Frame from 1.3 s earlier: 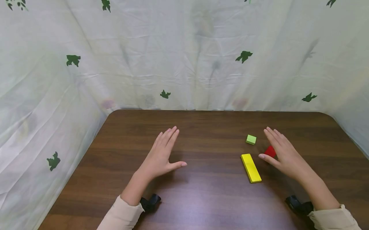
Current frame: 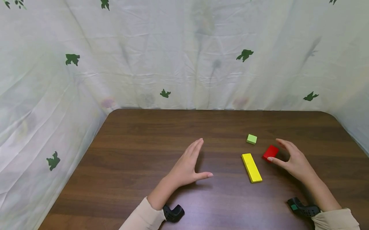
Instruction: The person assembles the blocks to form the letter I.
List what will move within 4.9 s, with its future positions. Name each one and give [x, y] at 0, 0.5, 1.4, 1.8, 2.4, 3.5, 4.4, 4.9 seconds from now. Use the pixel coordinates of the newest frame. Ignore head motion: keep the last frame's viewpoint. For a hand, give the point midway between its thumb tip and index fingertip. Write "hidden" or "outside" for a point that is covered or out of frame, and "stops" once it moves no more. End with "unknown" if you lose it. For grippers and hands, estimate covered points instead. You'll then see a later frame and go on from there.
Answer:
long yellow block: [252, 168] [252, 168] [252, 168] [252, 168] [252, 168] [253, 166] [244, 162] [233, 158]
left hand: [203, 156] [213, 162] [230, 166] [235, 165] [243, 166] [246, 166] [236, 162] [225, 159]

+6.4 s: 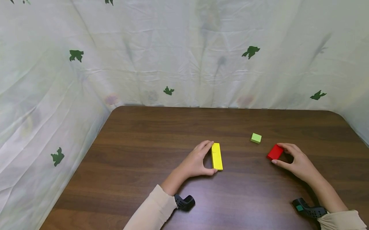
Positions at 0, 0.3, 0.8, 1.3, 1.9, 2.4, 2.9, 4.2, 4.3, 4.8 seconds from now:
red rectangular block: [275, 153] [275, 153] [275, 153] [275, 152] [271, 151] [262, 154] [253, 160] [237, 175] [236, 176] [231, 181]
right hand: [269, 153] [269, 152] [269, 152] [270, 153] [266, 153] [257, 156] [249, 161] [232, 176] [231, 177] [226, 182]

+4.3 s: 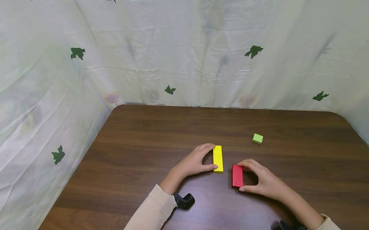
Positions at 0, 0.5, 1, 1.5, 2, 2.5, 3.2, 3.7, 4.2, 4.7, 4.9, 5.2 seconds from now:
red rectangular block: [237, 176] [232, 181] [230, 183] [226, 185] [222, 185] [220, 185] [220, 184] stops
right hand: [232, 177] [227, 182] [224, 184] [221, 185] [217, 186] stops

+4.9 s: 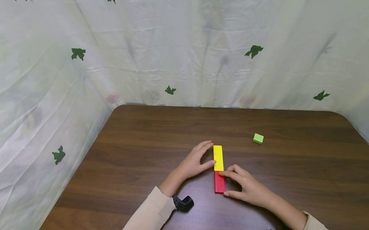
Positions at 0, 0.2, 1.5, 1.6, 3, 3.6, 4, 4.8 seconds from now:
left hand: [209, 153] [208, 155] [211, 169] [211, 170] unknown
right hand: [216, 184] [216, 184] [216, 184] [216, 184] [229, 155] [238, 144] [246, 138] [253, 137]

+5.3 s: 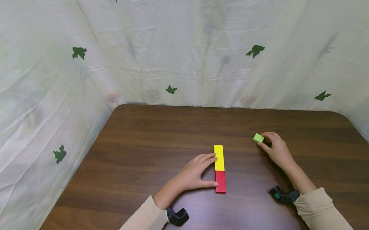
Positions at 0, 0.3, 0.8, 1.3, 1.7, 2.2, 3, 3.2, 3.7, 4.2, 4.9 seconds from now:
small light green cube: [258, 138] [258, 138] [255, 136] [248, 134] [243, 134] [237, 134] [228, 135] [226, 135] [223, 136] [220, 137] [218, 138]
right hand: [254, 139] [254, 139] [250, 137] [244, 136] [239, 135] [233, 136] [223, 136] [221, 136] [218, 137] [216, 137] [214, 138]

